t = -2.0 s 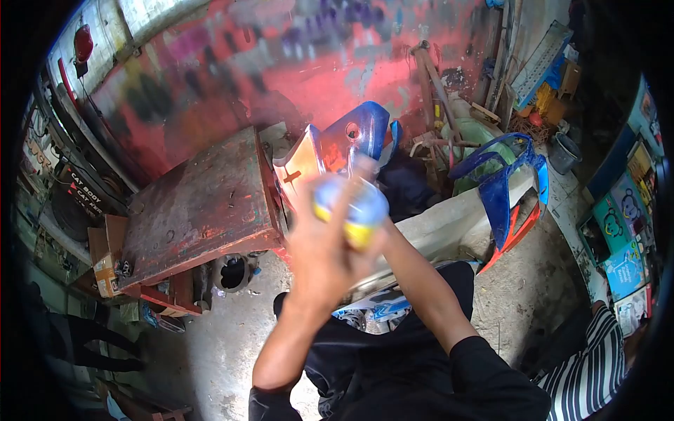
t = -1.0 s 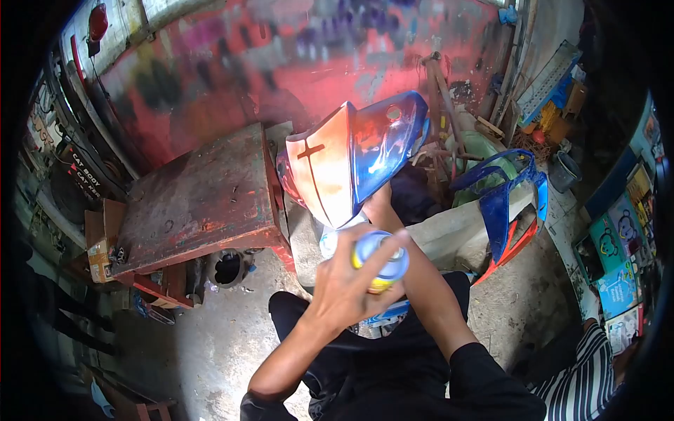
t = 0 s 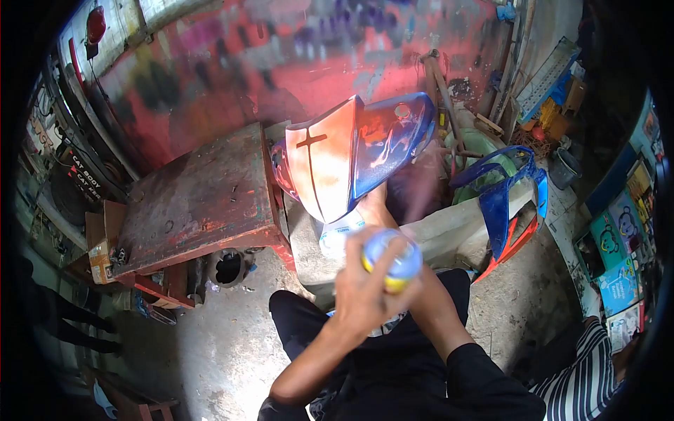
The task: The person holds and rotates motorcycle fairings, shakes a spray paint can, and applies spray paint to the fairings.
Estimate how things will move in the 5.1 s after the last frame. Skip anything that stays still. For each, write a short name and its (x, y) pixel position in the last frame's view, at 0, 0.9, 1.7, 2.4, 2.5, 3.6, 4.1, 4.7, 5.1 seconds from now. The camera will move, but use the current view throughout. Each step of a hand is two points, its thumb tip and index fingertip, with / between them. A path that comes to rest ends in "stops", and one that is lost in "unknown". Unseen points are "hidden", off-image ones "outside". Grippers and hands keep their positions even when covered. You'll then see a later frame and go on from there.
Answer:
yellow and pink spray paint can: (391, 262) (339, 244) (320, 259) (372, 265) (382, 273) (332, 258) (337, 243) (333, 249) (252, 193)
left hand: (412, 274)/(405, 233) (360, 243)/(330, 203) (330, 249)/(297, 224) (384, 266)/(358, 235) (403, 279)/(383, 241) (343, 270)/(349, 234) (345, 260)/(355, 221) (339, 262)/(353, 226) (271, 191)/(242, 160)
right hand: (375, 153)/(363, 147) (379, 156)/(363, 148) (388, 157)/(370, 143) (393, 163)/(372, 147) (394, 160)/(372, 146) (377, 130)/(385, 140) (366, 129)/(375, 135) (374, 124)/(381, 133) (386, 117)/(387, 126)

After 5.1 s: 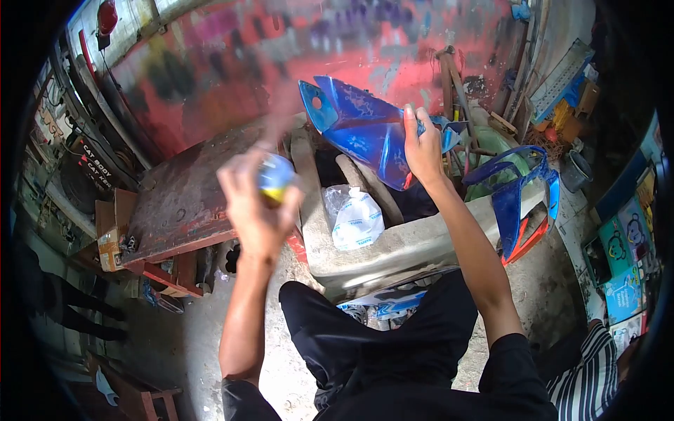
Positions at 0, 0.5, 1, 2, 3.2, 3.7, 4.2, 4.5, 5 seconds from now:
yellow and pink spray paint can: (274, 180) (249, 169) (315, 217) (328, 216) (345, 183) (261, 149) (316, 194) (291, 167) (249, 140)
red and blue fairing with cross-shaped slot: (369, 132) (377, 122) (379, 116) (393, 130) (371, 131) (377, 118) (386, 98) stops
left hand: (293, 179)/(265, 147) (270, 161)/(236, 130) (332, 233)/(325, 196) (343, 236)/(351, 193) (356, 200)/(358, 159) (282, 140)/(245, 107) (335, 210)/(322, 167) (314, 179)/(298, 140) (272, 133)/(236, 97)
right hand: (407, 110)/(407, 119) (420, 102)/(419, 116) (425, 96)/(417, 110) (446, 107)/(439, 100) (407, 111)/(407, 113) (421, 97)/(419, 109) (433, 83)/(426, 103) (430, 83)/(423, 102) (439, 80)/(422, 97)

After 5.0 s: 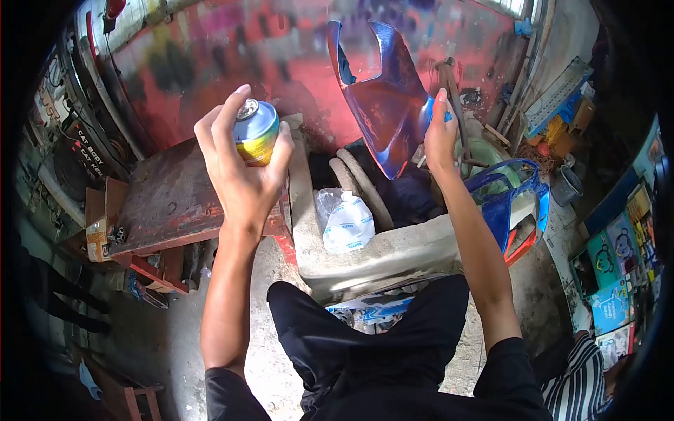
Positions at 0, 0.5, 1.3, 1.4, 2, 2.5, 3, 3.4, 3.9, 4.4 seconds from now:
yellow and pink spray paint can: (257, 135) (310, 184) (283, 156) (279, 134) (328, 193) (345, 241) (364, 225) (305, 247) (335, 236) (309, 226)
red and blue fairing with cross-shaped slot: (385, 102) (403, 85) (404, 123) (403, 127) (397, 121) (400, 119) (398, 134) (421, 152) (417, 146) (410, 145)
left hand: (280, 130)/(249, 89) (332, 197)/(326, 153) (306, 151)/(270, 108) (305, 131)/(269, 85) (347, 199)/(337, 159) (357, 252)/(355, 218) (383, 225)/(361, 192) (306, 231)/(267, 220) (351, 236)/(322, 211) (322, 215)/(290, 194)
right hand: (442, 91)/(424, 106) (457, 92)/(431, 95) (455, 117)/(430, 103) (451, 119)/(426, 107) (456, 112)/(431, 99) (454, 118)/(440, 102) (448, 145)/(439, 127) (444, 192)/(439, 186) (449, 186)/(441, 183) (445, 186)/(435, 183)

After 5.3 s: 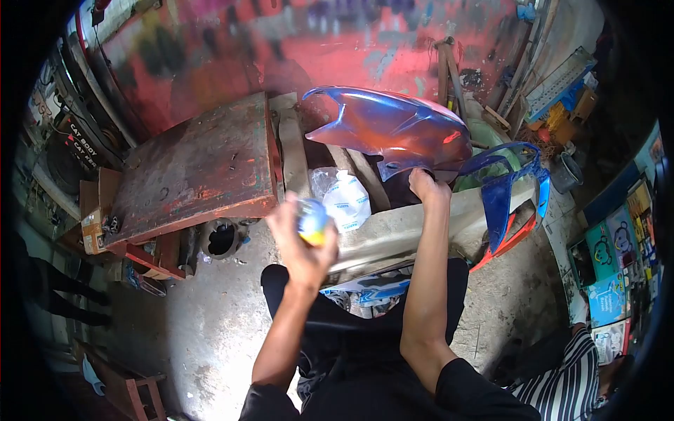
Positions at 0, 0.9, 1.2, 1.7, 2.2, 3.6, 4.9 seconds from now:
yellow and pink spray paint can: (313, 224) (284, 175) (326, 202) (375, 227) (363, 209) (376, 241) (282, 207)
red and blue fairing with cross-shaped slot: (396, 128) (387, 131) (383, 136) (379, 136) (379, 134) (402, 130) (426, 165)
left hand: (327, 223)/(291, 196) (302, 164)/(267, 137) (346, 202)/(317, 160) (391, 243)/(393, 200) (376, 225)/(373, 186) (383, 248)/(380, 203) (293, 190)/(265, 166)
right hand: (436, 163)/(429, 157) (424, 164)/(422, 148) (423, 164)/(419, 147) (420, 162)/(416, 144) (418, 161)/(412, 142) (406, 147)/(418, 123) (451, 151)/(445, 136)

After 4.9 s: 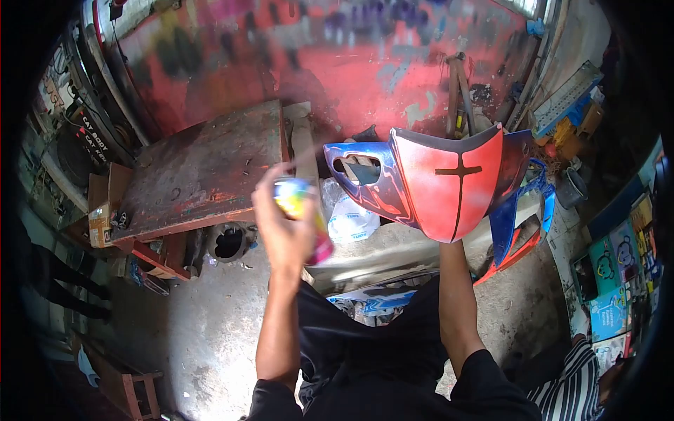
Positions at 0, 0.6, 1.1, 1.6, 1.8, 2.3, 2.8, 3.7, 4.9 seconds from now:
yellow and pink spray paint can: (301, 214) (304, 202) (307, 200) (291, 195) (356, 204) (272, 216) (305, 232) (270, 216) (273, 222)
red and blue fairing with cross-shaped slot: (437, 179) (438, 179) (436, 178) (435, 176) (429, 175) (425, 174) (416, 164) (418, 161) (413, 163)
left hand: (313, 198)/(287, 174) (320, 188)/(296, 159) (325, 185)/(298, 155) (307, 178)/(274, 150) (365, 203)/(353, 165) (281, 197)/(252, 177) (324, 230)/(291, 195) (278, 201)/(249, 181) (278, 204)/(248, 185)
right hand: (461, 167)/(455, 152) (458, 165)/(453, 151) (458, 162)/(452, 148) (457, 164)/(452, 150) (453, 169)/(448, 155) (450, 160)/(445, 147) (446, 154)/(438, 141) (450, 157)/(442, 144) (450, 171)/(437, 160)

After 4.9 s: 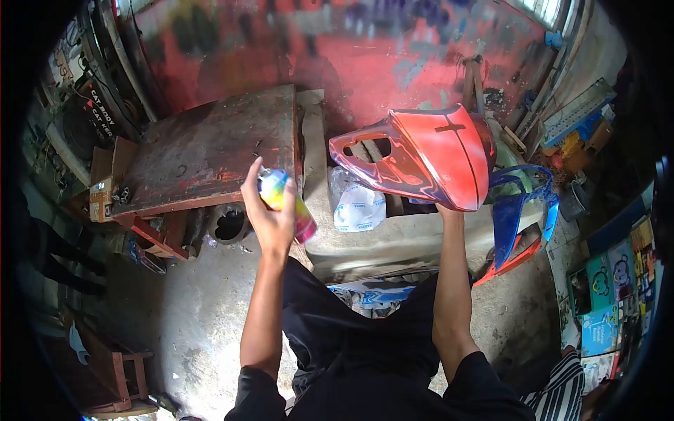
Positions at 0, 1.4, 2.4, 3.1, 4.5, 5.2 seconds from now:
yellow and pink spray paint can: (284, 202) (289, 196) (374, 249) (336, 255) (376, 209) (353, 205)
red and blue fairing with cross-shaped slot: (424, 158) hidden (414, 149) (431, 144) (399, 156) (398, 149)
left hand: (292, 184)/(262, 163) (298, 177)/(269, 159) (386, 256)/(380, 219) (353, 248)/(337, 211) (390, 218)/(391, 171) (365, 216)/(369, 173)

